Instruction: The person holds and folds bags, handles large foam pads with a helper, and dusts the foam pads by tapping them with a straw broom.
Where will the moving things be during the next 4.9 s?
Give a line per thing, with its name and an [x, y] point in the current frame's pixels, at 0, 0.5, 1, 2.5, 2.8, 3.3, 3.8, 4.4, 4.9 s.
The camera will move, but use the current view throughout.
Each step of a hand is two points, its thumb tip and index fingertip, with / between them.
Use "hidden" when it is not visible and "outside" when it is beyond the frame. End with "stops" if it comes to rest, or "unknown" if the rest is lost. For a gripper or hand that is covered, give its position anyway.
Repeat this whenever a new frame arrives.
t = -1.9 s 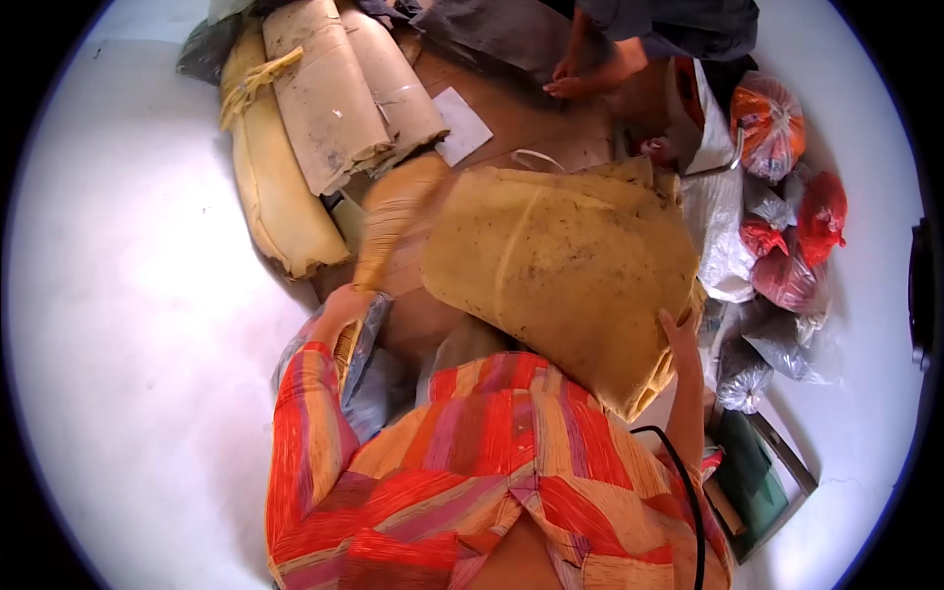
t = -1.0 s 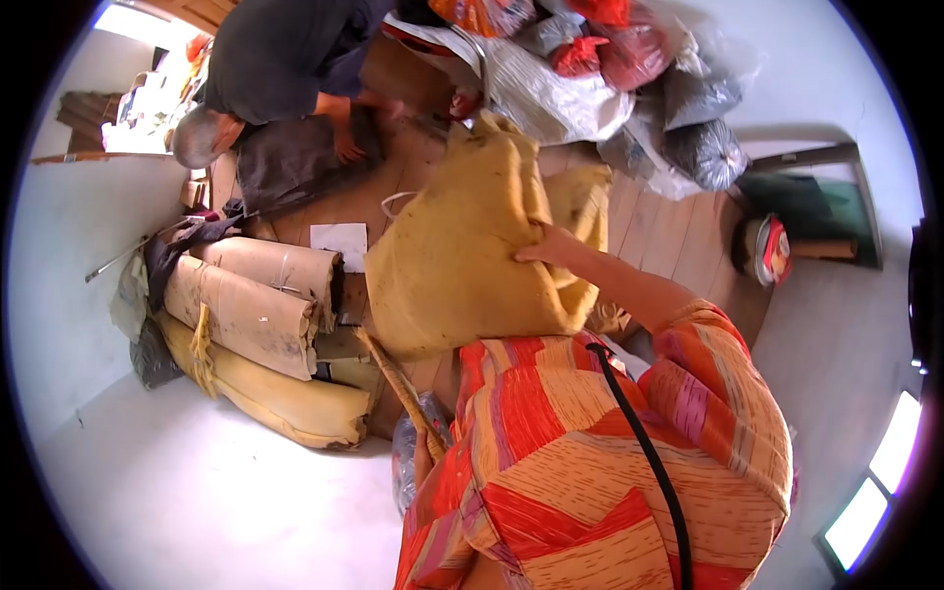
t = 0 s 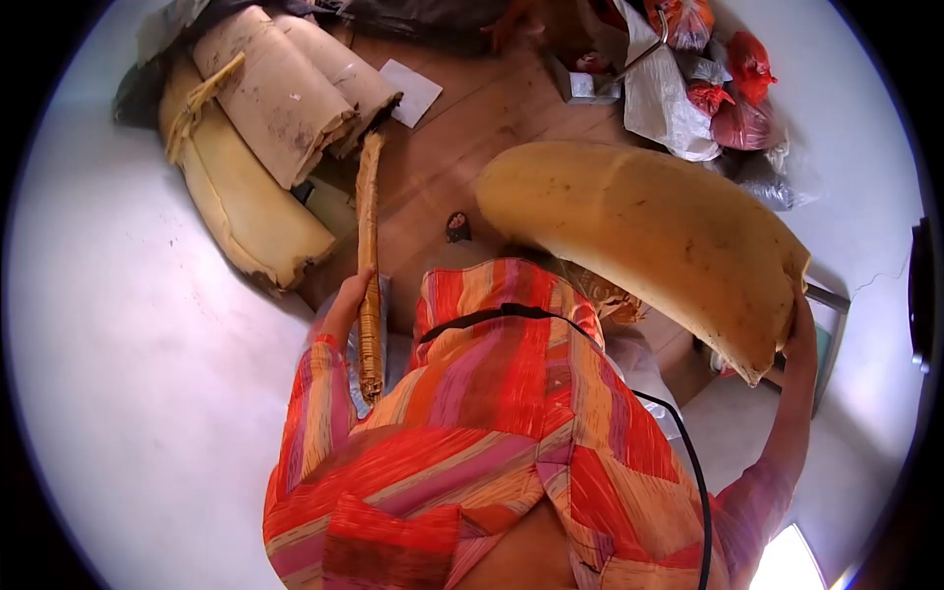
folded yellow foam pad: [656, 240] [684, 259] [688, 178] [690, 126] [679, 109] hidden hidden hidden hidden
straw broom: [367, 258] [404, 266] [448, 275] [457, 174] [454, 186] [491, 248] [403, 274] [232, 308] [215, 324]
left hand: [370, 264]/[378, 285] [411, 271]/[411, 287] [450, 285]/[460, 305] [457, 170]/[466, 188] [467, 190]/[468, 199] [503, 243]/[508, 250] [415, 270]/[417, 270] [230, 314]/[229, 299] [213, 312]/[220, 308]
right hand: [793, 281]/[777, 272] [781, 262]/[760, 269] [743, 142]/[757, 138] [722, 146]/[725, 126] [707, 148]/[705, 133] [615, 54]/[610, 55] [544, 44]/[541, 47] [223, 323]/[254, 336] [246, 328]/[250, 321]

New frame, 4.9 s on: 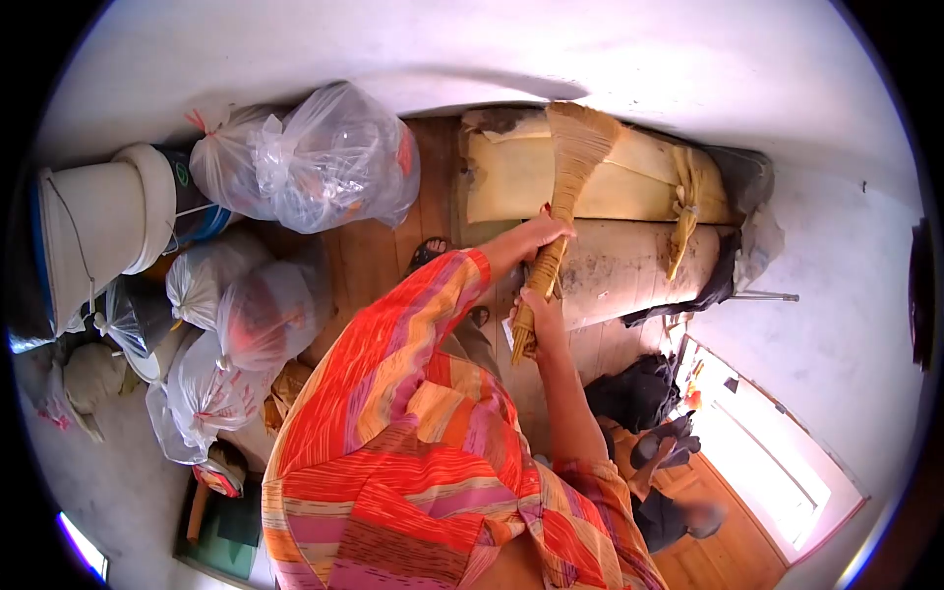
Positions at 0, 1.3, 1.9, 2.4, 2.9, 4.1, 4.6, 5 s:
straw broom: [561, 218] [555, 239] [529, 238] [492, 260] [536, 245] [541, 238] [482, 250] [512, 222]
left hand: [572, 231]/[564, 234] [569, 272]/[543, 246] [540, 259]/[530, 242] [506, 281]/[498, 267] [549, 256]/[539, 239] [547, 253]/[540, 240] [495, 277]/[488, 267] [523, 223]/[516, 215]
right hand: [526, 288]/[525, 292] [537, 334]/[529, 335] [503, 320]/[499, 324] [476, 356]/[479, 342] [510, 324]/[508, 322] [504, 322]/[505, 319] [473, 355]/[479, 349] [482, 286]/[485, 286]

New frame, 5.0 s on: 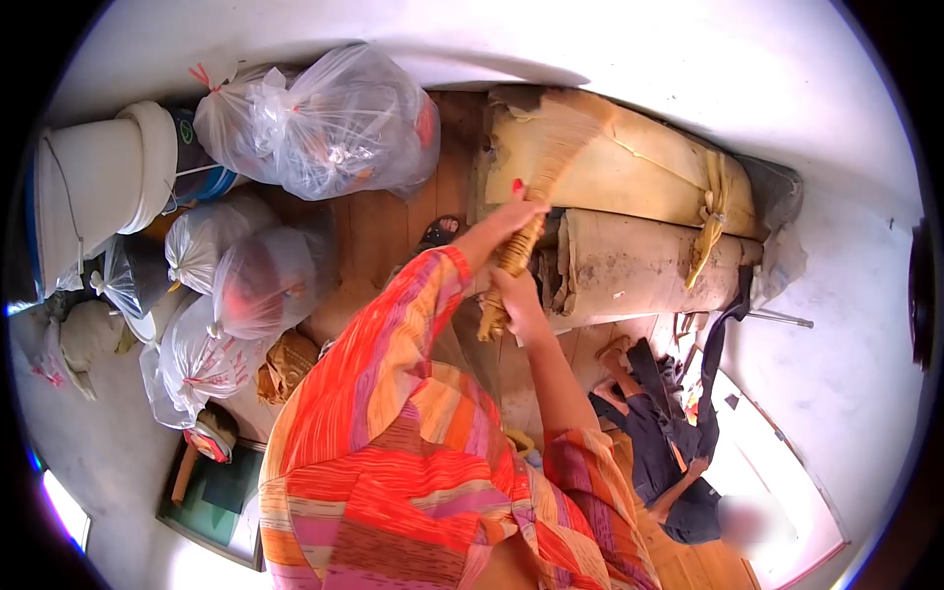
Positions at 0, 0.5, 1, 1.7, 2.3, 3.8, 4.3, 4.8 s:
straw broom: [534, 206] [504, 221] [454, 212] [579, 297] [579, 337] [587, 244] [567, 164] [584, 137]
large filled translucent plastic bag: [354, 124] [354, 124] [354, 124] [356, 128] [383, 166] [304, 242] stops
left hand: [546, 209]/[539, 200] [516, 243]/[511, 223] [463, 218]/[462, 211] [323, 159]/[302, 118] [308, 211]/[305, 209] [580, 241]/[563, 232] [556, 188]/[555, 158] [569, 149]/[569, 119]
right hand: [493, 274]/[496, 275] [458, 323]/[465, 314] [425, 289]/[432, 282] [546, 393]/[550, 386] [546, 415]/[544, 411] [530, 303]/[534, 300] [517, 305]/[528, 282] [527, 331]/[532, 316]

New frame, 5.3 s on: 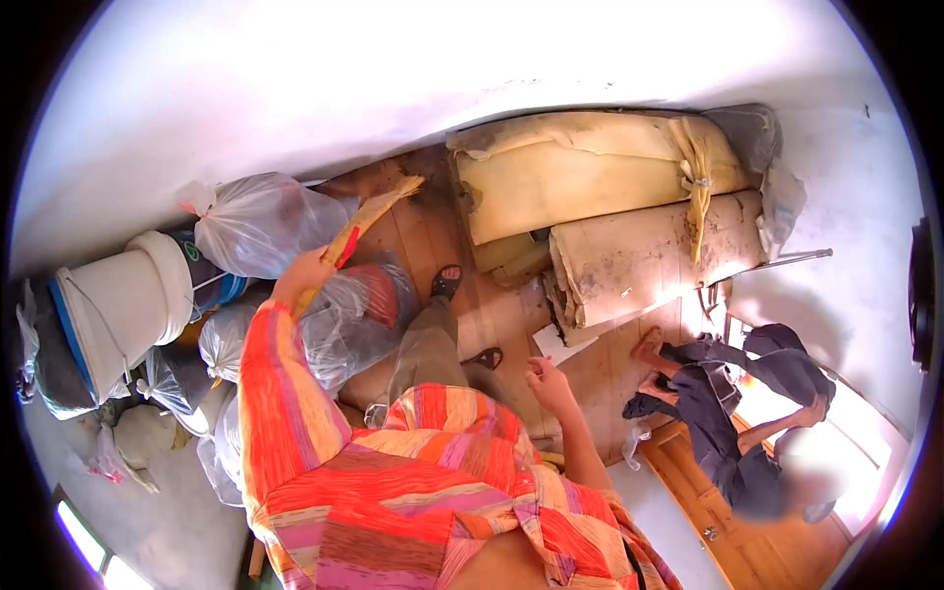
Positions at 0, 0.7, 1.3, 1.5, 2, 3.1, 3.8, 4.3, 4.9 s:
straw broom: [347, 239] [436, 199] [468, 220] [432, 232] [439, 228] [493, 220] [380, 301] [392, 295] [405, 248]
left hand: [334, 269]/[333, 243] [423, 241]/[419, 221] [445, 272]/[440, 236] [420, 287]/[408, 257] [429, 278]/[419, 247] [457, 280]/[452, 246] [386, 334]/[381, 310] [407, 309]/[408, 312] [422, 241]/[427, 243]
right hand: [532, 372]/[535, 359] [541, 351]/[542, 338] [511, 353]/[513, 340] [528, 353]/[530, 342] [505, 354]/[505, 340] [510, 358]/[511, 344] [499, 358]/[499, 346] [501, 354]/[502, 343] [438, 254]/[443, 262]

